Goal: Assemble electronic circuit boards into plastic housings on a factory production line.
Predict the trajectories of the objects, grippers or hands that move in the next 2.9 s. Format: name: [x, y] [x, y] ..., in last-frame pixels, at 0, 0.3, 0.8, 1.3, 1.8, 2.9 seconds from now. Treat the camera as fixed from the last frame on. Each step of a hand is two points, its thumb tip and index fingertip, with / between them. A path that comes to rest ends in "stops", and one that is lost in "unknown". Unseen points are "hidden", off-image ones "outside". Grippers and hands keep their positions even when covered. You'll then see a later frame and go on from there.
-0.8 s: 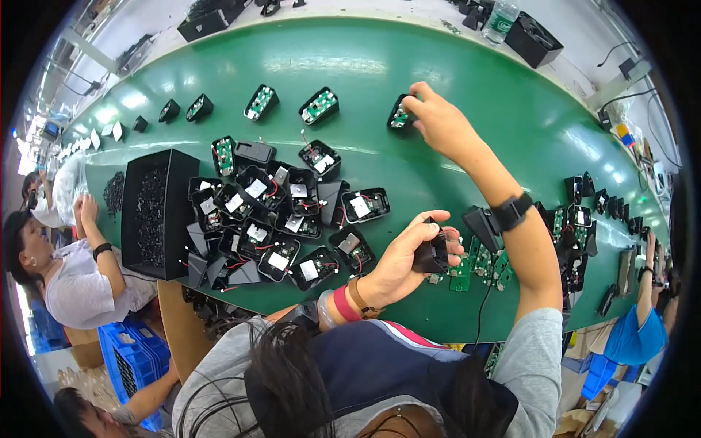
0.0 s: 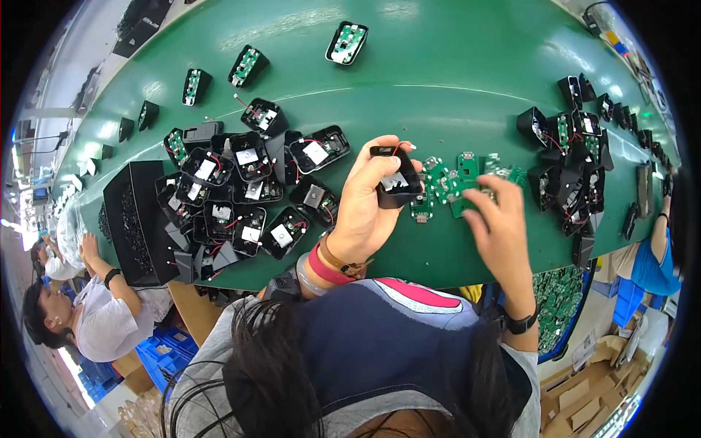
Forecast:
black plastic housing with wires: [395, 175] [398, 178] [396, 182] [412, 197] [415, 201] [423, 200]
green circuit board: hidden hidden [476, 177] [430, 180] [453, 177] [430, 188]
left hand: [389, 156]/[396, 141] [389, 150]/[391, 136] [395, 154]/[398, 140] [427, 167]/[428, 164] [438, 183]/[436, 173] [426, 200]/[429, 144]
right hand: [476, 213]/[475, 195] [436, 213]/[431, 176] [468, 189]/[479, 144] [431, 188]/[437, 136] [456, 179]/[467, 144] [443, 196]/[449, 189]

